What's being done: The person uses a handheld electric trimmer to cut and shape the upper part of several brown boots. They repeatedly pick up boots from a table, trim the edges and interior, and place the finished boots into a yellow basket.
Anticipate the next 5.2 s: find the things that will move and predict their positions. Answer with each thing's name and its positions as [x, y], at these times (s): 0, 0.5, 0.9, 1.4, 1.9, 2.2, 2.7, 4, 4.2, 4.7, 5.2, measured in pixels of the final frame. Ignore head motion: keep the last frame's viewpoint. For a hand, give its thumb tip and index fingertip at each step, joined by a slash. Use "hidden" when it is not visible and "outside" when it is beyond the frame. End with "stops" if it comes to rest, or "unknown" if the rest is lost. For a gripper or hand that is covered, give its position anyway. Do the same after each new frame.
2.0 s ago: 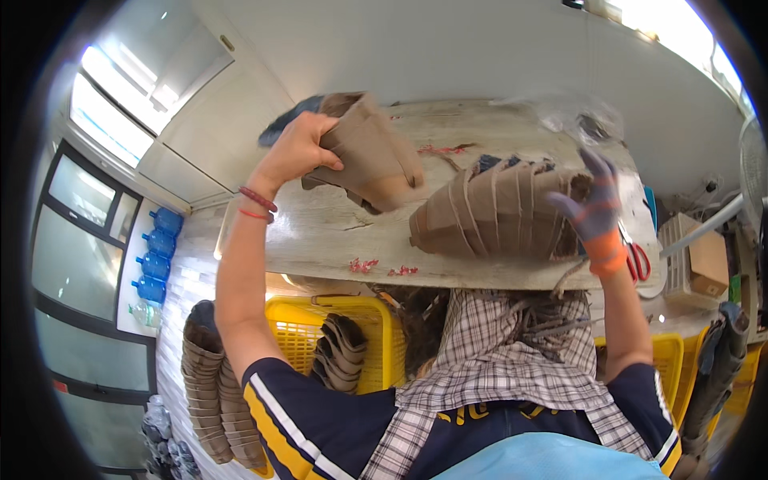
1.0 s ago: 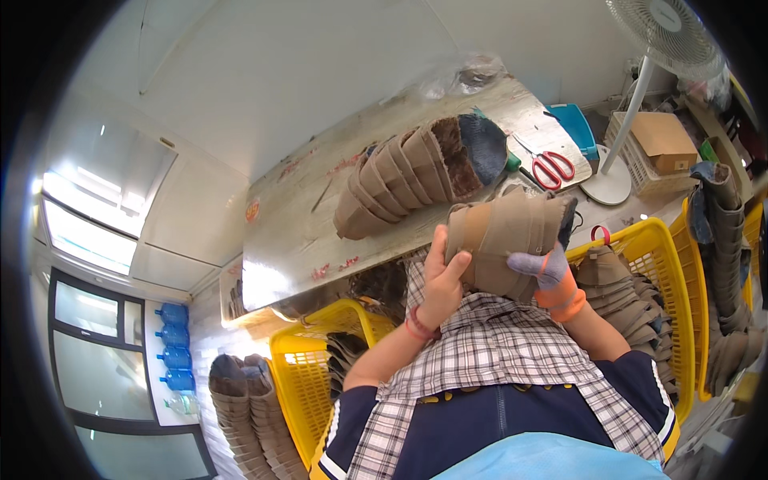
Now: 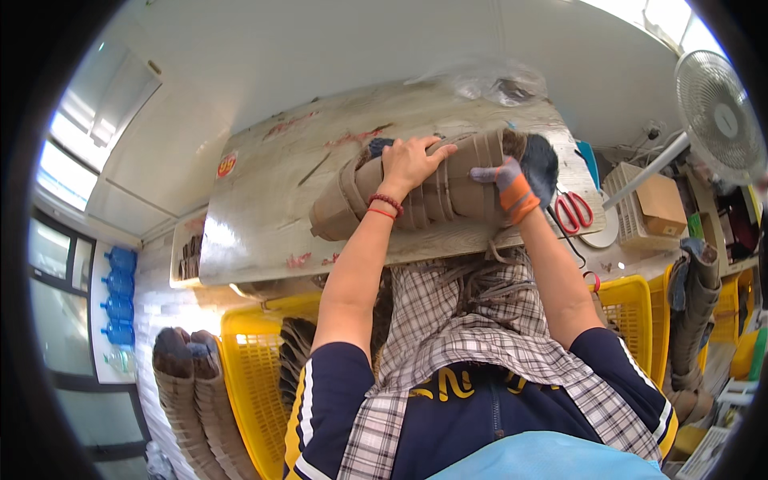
short stack of brown boot uppers: [498, 174] [488, 173] [504, 169] [490, 170] [500, 171] [495, 169] [496, 138] [455, 79] stops
medium stack of brown boot uppers: [390, 192] [386, 194] [419, 179] [387, 192] [394, 181] [395, 183] [374, 156] [360, 89] stops
long stack of brown boot uppers: [613, 346] [613, 346] [613, 346] [613, 346] [613, 346] [613, 346] [613, 346] [613, 346] [613, 346] [574, 365] [587, 364]
bunch of brown trimmed strips: [494, 282] [494, 282] [494, 282] [494, 282] [494, 282] [494, 282] [494, 282] [472, 285] [469, 285] [482, 284] [482, 284]
left hand: [454, 151]/[435, 143] [342, 168]/[331, 151] [363, 176]/[397, 157] [428, 163]/[401, 150] [450, 169]/[475, 153] [319, 217]/[309, 214] [311, 172]/[308, 157] [496, 244]/[509, 224] [458, 307]/[464, 299] [541, 277]/[552, 265] [556, 289]/[560, 268]
right hand: [472, 172]/[473, 162] [467, 184]/[468, 174] [470, 181]/[475, 174] [461, 184]/[469, 178] [459, 184]/[466, 170] [466, 189]/[475, 179] [465, 150]/[462, 128] [489, 283]/[491, 263] [559, 319]/[563, 302] [593, 433]/[592, 442] [580, 431]/[578, 438]

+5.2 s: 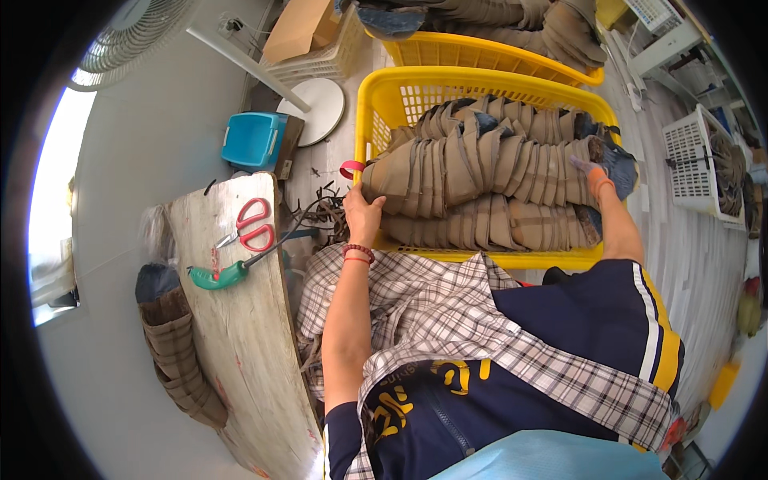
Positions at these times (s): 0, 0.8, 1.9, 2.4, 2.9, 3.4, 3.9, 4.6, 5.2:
long stack of brown boot uppers: [492, 166] [491, 165] [433, 132] [212, 314] [204, 337] [206, 356] [208, 337] stops
green electric trimmer: [218, 276] [218, 276] [218, 276] [218, 276] [218, 276] [222, 269] [255, 287] [267, 296] [297, 355]
brown fur-lined boot upper: [384, 178] [388, 192] [336, 278] outside [312, 463] [309, 466] outside outside [298, 441]
left hand: [384, 196]/[360, 183] [401, 200]/[399, 197] [347, 289]/[341, 254] outside/[281, 464] [313, 479]/[305, 462] [324, 469]/[316, 466] [321, 477]/[310, 476] outside [310, 467]/[299, 456]
right hand: [572, 163]/[580, 163] [576, 177]/[572, 168] [588, 122]/[579, 103] [233, 150]/[199, 131] [165, 230]/[177, 222] [236, 267]/[226, 243] [298, 259]/[275, 248] [292, 273]/[284, 253] [337, 308]/[297, 287]

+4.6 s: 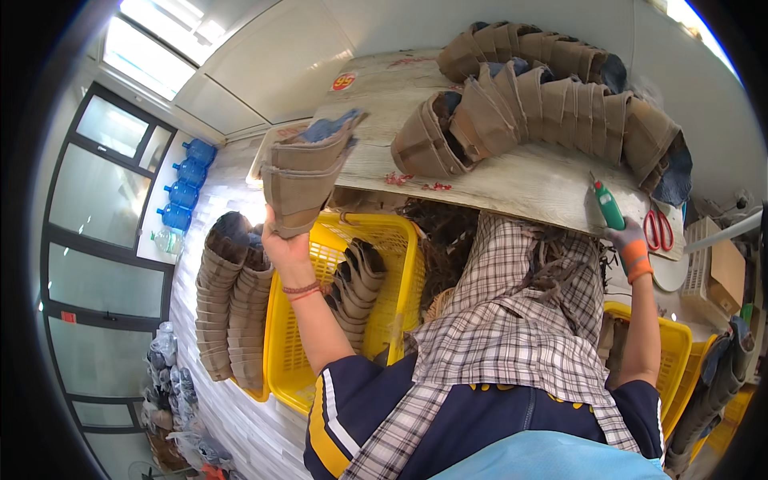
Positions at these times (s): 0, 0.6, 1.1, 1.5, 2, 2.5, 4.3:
green electric trimmer: [608, 206] [649, 262] [637, 269] [632, 266] [626, 257] [611, 237] [613, 236]
brown fur-lined boot upper: [305, 174] [515, 187] [522, 198] [524, 198] [543, 178] [534, 156] [349, 137]
left hand: [268, 207]/[277, 189] [447, 169]/[466, 164] [461, 175]/[480, 173] [468, 177]/[488, 174] [490, 191]/[499, 169] [512, 219]/[513, 192] [337, 147]/[326, 149]
right hand: [608, 228]/[617, 224] [629, 282]/[654, 264] [622, 288]/[644, 269] [612, 289]/[638, 266] [604, 281]/[625, 260] [592, 263]/[606, 244] [617, 261]/[617, 255]

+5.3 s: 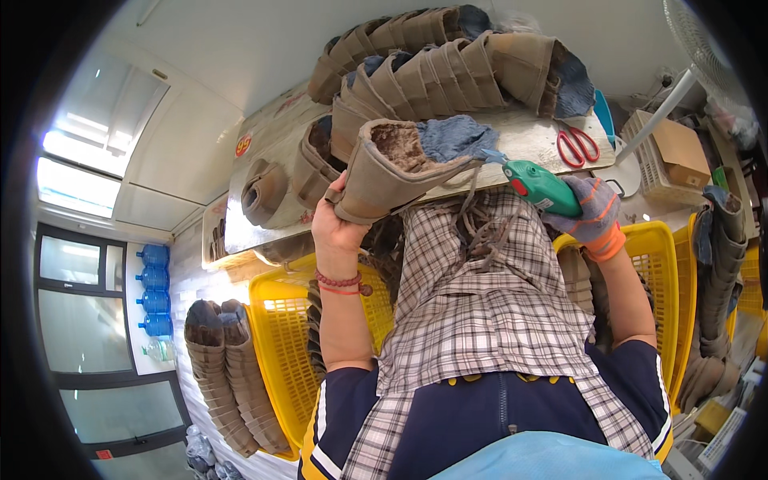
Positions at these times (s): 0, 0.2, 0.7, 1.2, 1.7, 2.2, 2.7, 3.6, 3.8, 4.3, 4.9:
green electric trimmer: [541, 188] [539, 192] [520, 197] [505, 200] [491, 185] [506, 164] [575, 179] [580, 185] [581, 182] [563, 184] [536, 183]
brown fur-lined boot upper: [396, 168] [398, 170] [404, 174] [404, 156] [384, 140] [406, 128] [380, 179] [252, 188] stops
brown fur-lined boot upper: [314, 168] [314, 168] [314, 168] [314, 168] [314, 168] [314, 168] [314, 168] [314, 168] [314, 168] [324, 176] [236, 199]
left hand: [337, 177]/[352, 161] [342, 177]/[359, 161] [352, 176]/[371, 161] [348, 175]/[361, 153] [399, 192]/[385, 161] [433, 207]/[439, 184] [391, 260]/[390, 238] [265, 173]/[255, 184] [261, 175]/[249, 182] [308, 178]/[312, 180] [212, 217]/[216, 205]
right hand: [545, 217]/[562, 183] [545, 222]/[561, 190] [529, 228]/[543, 188] [513, 236]/[527, 196] [496, 221]/[509, 191] [512, 199]/[515, 187] [582, 201]/[576, 208] [591, 202]/[591, 218] [590, 203]/[589, 218] [576, 204]/[572, 211] [546, 210]/[550, 199]

